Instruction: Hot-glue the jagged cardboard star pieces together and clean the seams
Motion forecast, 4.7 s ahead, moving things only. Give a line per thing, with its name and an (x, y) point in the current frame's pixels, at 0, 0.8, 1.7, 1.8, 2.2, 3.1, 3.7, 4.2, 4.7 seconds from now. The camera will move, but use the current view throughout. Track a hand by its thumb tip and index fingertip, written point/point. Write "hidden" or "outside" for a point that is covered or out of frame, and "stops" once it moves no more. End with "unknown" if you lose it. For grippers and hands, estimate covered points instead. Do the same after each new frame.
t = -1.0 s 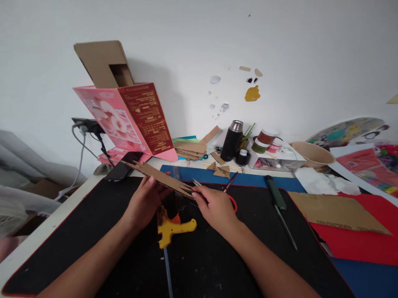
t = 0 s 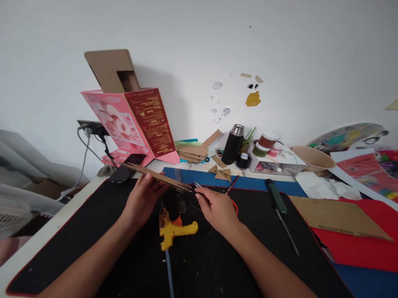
left hand: (152, 172)/(156, 173) (162, 177)/(160, 174) (148, 171)/(155, 172) (148, 171)/(155, 171) (155, 175)/(164, 173) (155, 171)/(162, 173) (152, 170)/(159, 172) (155, 172)/(162, 174) (149, 168)/(157, 171)
right hand: (198, 195)/(193, 190) (194, 199)/(189, 196) (196, 196)/(195, 183) (195, 198)/(195, 183) (196, 196)/(193, 188) (198, 195)/(192, 191) (196, 197)/(194, 186) (197, 196)/(192, 193) (200, 193)/(196, 193)

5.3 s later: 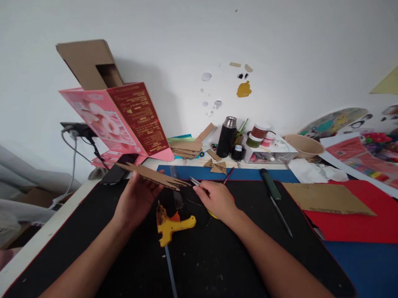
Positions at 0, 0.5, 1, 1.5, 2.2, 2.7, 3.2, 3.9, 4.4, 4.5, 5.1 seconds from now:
left hand: (141, 167)/(149, 170) (147, 170)/(155, 171) (147, 170)/(154, 171) (147, 169)/(154, 171) (149, 171)/(157, 172) (149, 170)/(156, 171) (143, 168)/(151, 170) (150, 171)/(157, 172) (145, 169)/(153, 170) (143, 169)/(152, 170) (147, 172)/(157, 172)
right hand: (195, 187)/(198, 194) (191, 194)/(190, 186) (194, 190)/(191, 191) (192, 193)/(190, 182) (193, 192)/(188, 188) stops

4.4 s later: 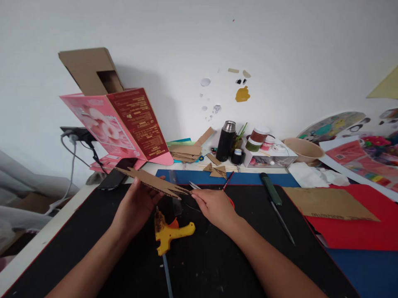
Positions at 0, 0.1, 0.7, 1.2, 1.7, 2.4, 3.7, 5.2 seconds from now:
jagged brown cardboard star piece: (154, 182) (153, 181) (155, 183) (154, 182) (151, 180) (154, 182) (158, 183) (162, 197)
left hand: (143, 174)/(151, 175) (141, 174)/(150, 175) (145, 177)/(155, 177) (143, 176)/(152, 175) (143, 175)/(150, 175) (152, 180)/(151, 176) (149, 179)/(157, 177) (145, 185)/(167, 181)
right hand: (194, 196)/(188, 195) (193, 196)/(188, 192) (192, 197)/(187, 194) (193, 196)/(189, 196) (189, 198)/(189, 184) (186, 203)/(183, 193) (186, 201)/(184, 191) (193, 187)/(189, 194)

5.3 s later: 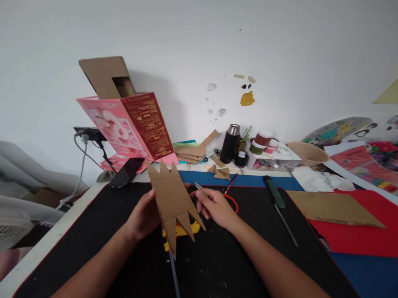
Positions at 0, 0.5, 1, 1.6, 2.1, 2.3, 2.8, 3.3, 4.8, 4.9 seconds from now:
jagged brown cardboard star piece: (172, 198) (188, 179) (195, 187) (206, 178) (209, 174) (205, 178) (207, 177) (208, 175) (199, 183) (201, 183)
left hand: (157, 186)/(179, 183) (169, 190)/(180, 191) (184, 200)/(181, 208) (186, 201)/(180, 215) (180, 192)/(177, 204) (182, 195)/(176, 207) (180, 196)/(171, 209) (136, 172)/(126, 165) (126, 172)/(125, 171) (128, 168)/(127, 165)
right hand: (195, 190)/(192, 201) (199, 186)/(204, 197) (200, 186)/(199, 194) (210, 177)/(207, 183) (216, 173)/(211, 177) (210, 177)/(207, 184) (211, 176)/(207, 182) (214, 174)/(207, 178) (202, 184)/(199, 190) (203, 184)/(200, 191)

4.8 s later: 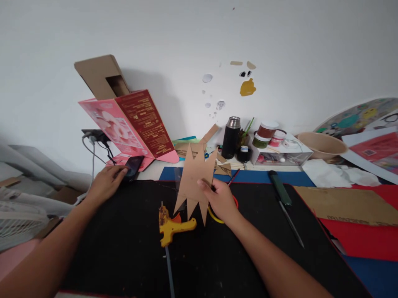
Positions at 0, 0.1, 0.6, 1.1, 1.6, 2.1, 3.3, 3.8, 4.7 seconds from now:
jagged brown cardboard star piece: (196, 180) (197, 179) (199, 177) (194, 181) (179, 175) (179, 175) (191, 189) (194, 193) (192, 195)
left hand: (127, 169)/(128, 169) (129, 166)/(129, 163) (173, 169)/(175, 163) (183, 186)/(180, 196) (168, 179)/(169, 186) (168, 179)/(170, 186) (180, 190)/(176, 200) (183, 194)/(177, 205) (182, 194)/(175, 205)
right hand: (198, 181)/(197, 187) (198, 180)/(197, 187) (201, 177)/(198, 182) (196, 182)/(194, 186) (196, 181)/(199, 188) (198, 179)/(208, 199) (202, 175)/(205, 187) (216, 165)/(217, 180) (220, 164)/(220, 174)

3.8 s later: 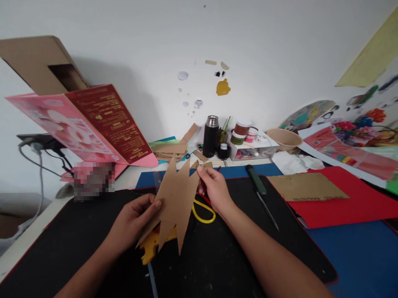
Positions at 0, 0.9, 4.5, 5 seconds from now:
jagged brown cardboard star piece: (176, 198) (175, 200) (164, 202) (164, 202)
right hand: (197, 165)/(199, 180) (202, 164)/(202, 174) (204, 162)/(201, 169) (203, 163)/(200, 170)

